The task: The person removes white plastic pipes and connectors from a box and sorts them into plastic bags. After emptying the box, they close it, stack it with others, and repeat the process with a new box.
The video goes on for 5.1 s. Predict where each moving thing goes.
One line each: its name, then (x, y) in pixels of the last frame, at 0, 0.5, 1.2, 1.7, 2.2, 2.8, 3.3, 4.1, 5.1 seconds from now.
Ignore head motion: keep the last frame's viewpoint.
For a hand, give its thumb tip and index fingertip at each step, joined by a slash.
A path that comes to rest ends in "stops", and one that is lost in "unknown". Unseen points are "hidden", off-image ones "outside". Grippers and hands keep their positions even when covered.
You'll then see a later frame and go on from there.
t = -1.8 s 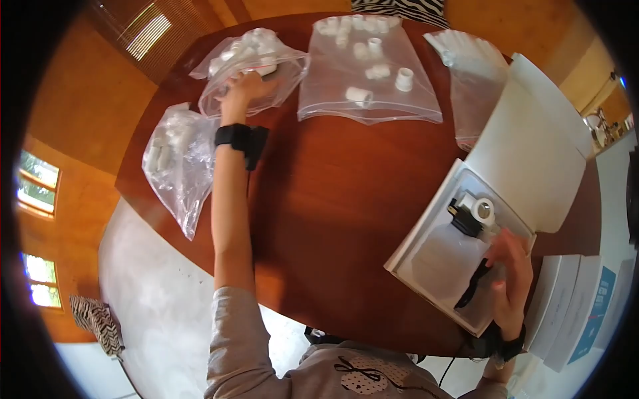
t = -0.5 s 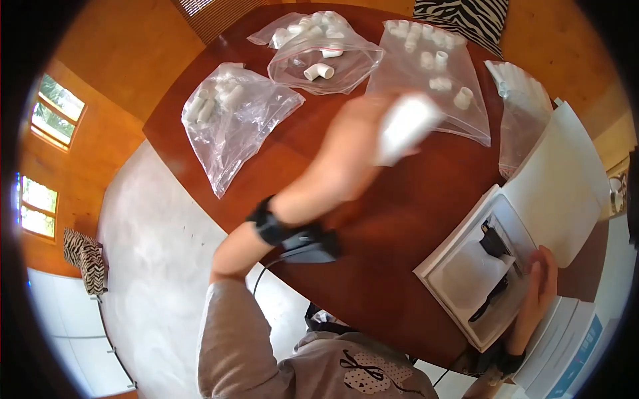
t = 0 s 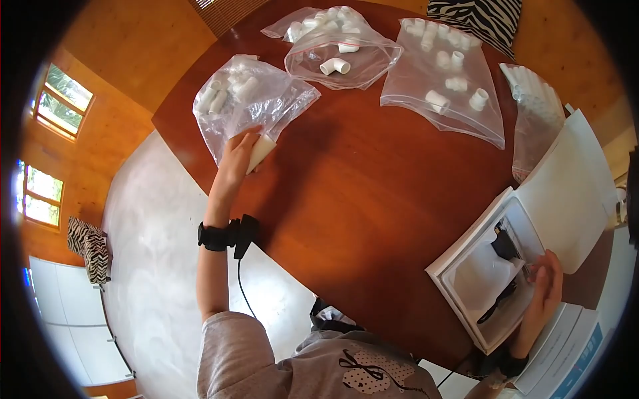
white plastic tee connector: (259, 153) (258, 158) (267, 162) (261, 154) (256, 146) (259, 149) (253, 148) (253, 139) hidden
left hand: (256, 135)/(268, 131) (259, 139)/(271, 144) (260, 144)/(262, 139) (260, 147)/(247, 138) (259, 141)/(254, 136) (263, 142)/(252, 131) (260, 138)/(248, 141) (258, 140)/(251, 136) (252, 119)/(256, 112)

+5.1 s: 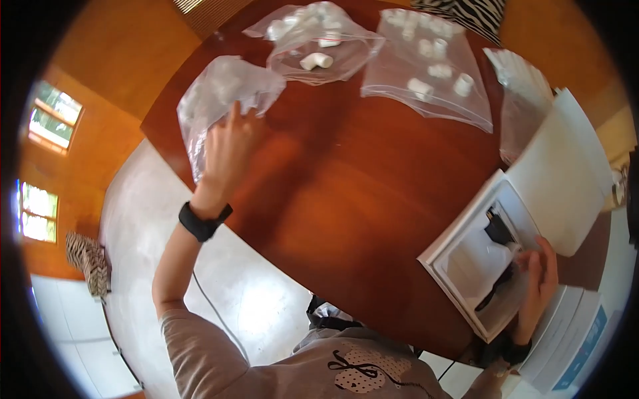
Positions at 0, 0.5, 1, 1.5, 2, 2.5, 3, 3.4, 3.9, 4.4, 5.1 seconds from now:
white and teal radio box: (483, 255) (483, 255) (492, 249) (475, 268) (455, 268) (446, 270) (452, 258) (467, 248) (577, 328) (582, 326) (580, 337)
stack of white and teal boxes: (567, 337) (567, 337) (567, 337) (567, 337) (567, 337) (567, 337) (567, 337) (567, 337) (567, 337) (567, 337) (544, 337)
clear bag of white tees: (222, 100) (212, 95) (255, 117) stops
left hand: (233, 119)/(237, 112) (229, 94)/(214, 71) (561, 113)/(544, 134) (487, 153)/(505, 169) (433, 278)/(473, 232) (391, 305)/(414, 264) (388, 297)/(410, 257) (407, 283)/(428, 251) outside/(556, 395) unknown
right hand: (536, 255)/(536, 238) (566, 259)/(578, 246) (601, 253)/(590, 224) (559, 303)/(559, 284) (489, 323)/(524, 301) (452, 370)/(471, 350) (450, 364)/(480, 343) (475, 348)/(521, 331) unknown

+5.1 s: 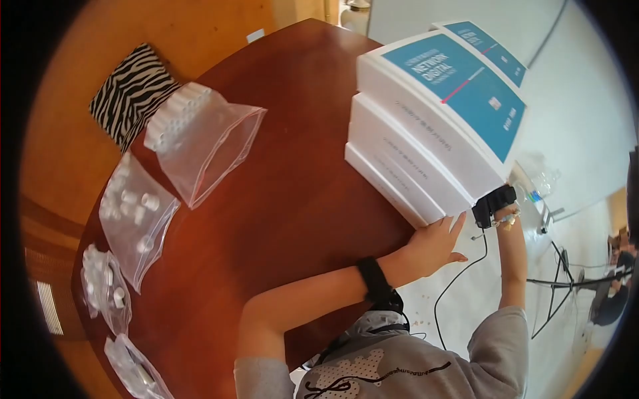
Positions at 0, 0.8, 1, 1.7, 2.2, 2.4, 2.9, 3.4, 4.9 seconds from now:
white and teal radio box: (447, 98) (360, 36) (338, 25) (282, 12) (262, 12) stops
stack of white and teal boxes: (414, 165) (347, 98) (329, 86) (285, 66) (251, 72) stops
stack of white and teal boxes: (486, 55) (431, 36) (408, 21) (363, 16) (287, 38) stops
clear bag of white pipes: (202, 138) (202, 138) (202, 138) (202, 138) (202, 138) (195, 138) (192, 126) hidden (185, 139)
clear bag of white couplings: (135, 214) (135, 214) (135, 214) (135, 214) (135, 214) (135, 214) (135, 214) (135, 214) (122, 209)
left hand: (462, 261)/(458, 216) (407, 176)/(384, 135) (390, 156)/(362, 121) (346, 106)/(321, 87) (207, 172)/(187, 165) (172, 199)/(159, 192) (50, 104)/(58, 100) unknown
right hand: (503, 125)/(483, 113) (444, 67)/(435, 72) (419, 52)/(412, 59) (375, 38)/(375, 41) (267, 124)/(268, 98) (242, 119)/(242, 104) outside unknown

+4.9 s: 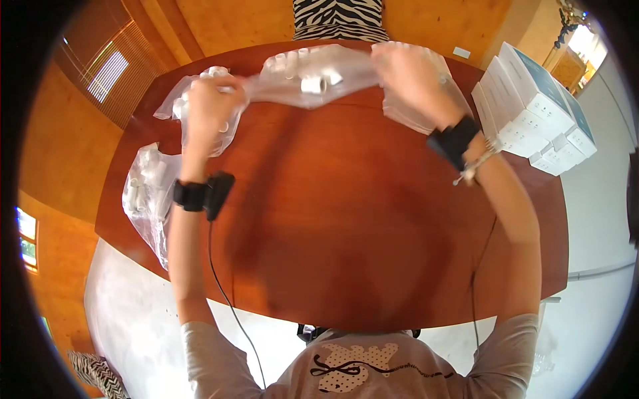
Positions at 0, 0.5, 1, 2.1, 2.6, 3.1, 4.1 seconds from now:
clear bag of white couplings: (312, 76) hidden hidden (335, 96) stops
clear bag of white elbows: (210, 110) (210, 110) (210, 110) (210, 107) (207, 99) (205, 90) (231, 129)

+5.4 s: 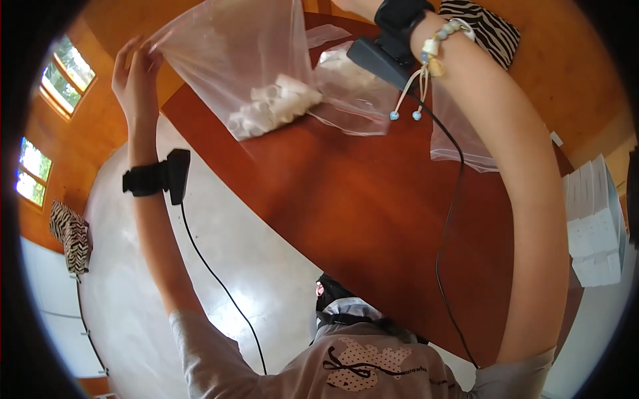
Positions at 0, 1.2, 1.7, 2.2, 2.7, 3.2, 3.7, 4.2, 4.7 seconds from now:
white and teal radio box: (609, 201) (609, 201) (609, 201) (609, 201) (610, 207) (558, 235) (542, 272) (544, 310) (547, 356)
clear bag of white tees: (255, 75) (312, 142) (281, 128) (337, 110) (344, 122) stops
left hand: (146, 50)/(145, 42) (320, 219)/(331, 190) (296, 129)/(286, 119) (358, 102)/(362, 74) (455, 202)/(472, 184) (455, 217)/(470, 203) (457, 238)/(471, 231) (455, 240)/(466, 236) (455, 241)/(467, 238)
right hand: outside (468, 168)/(467, 155) (562, 229)/(565, 217) (600, 221)/(618, 221) (593, 204)/(609, 195) (534, 240)/(540, 224) (510, 317)/(516, 303) (509, 348)/(517, 337) (583, 350)/(594, 337)

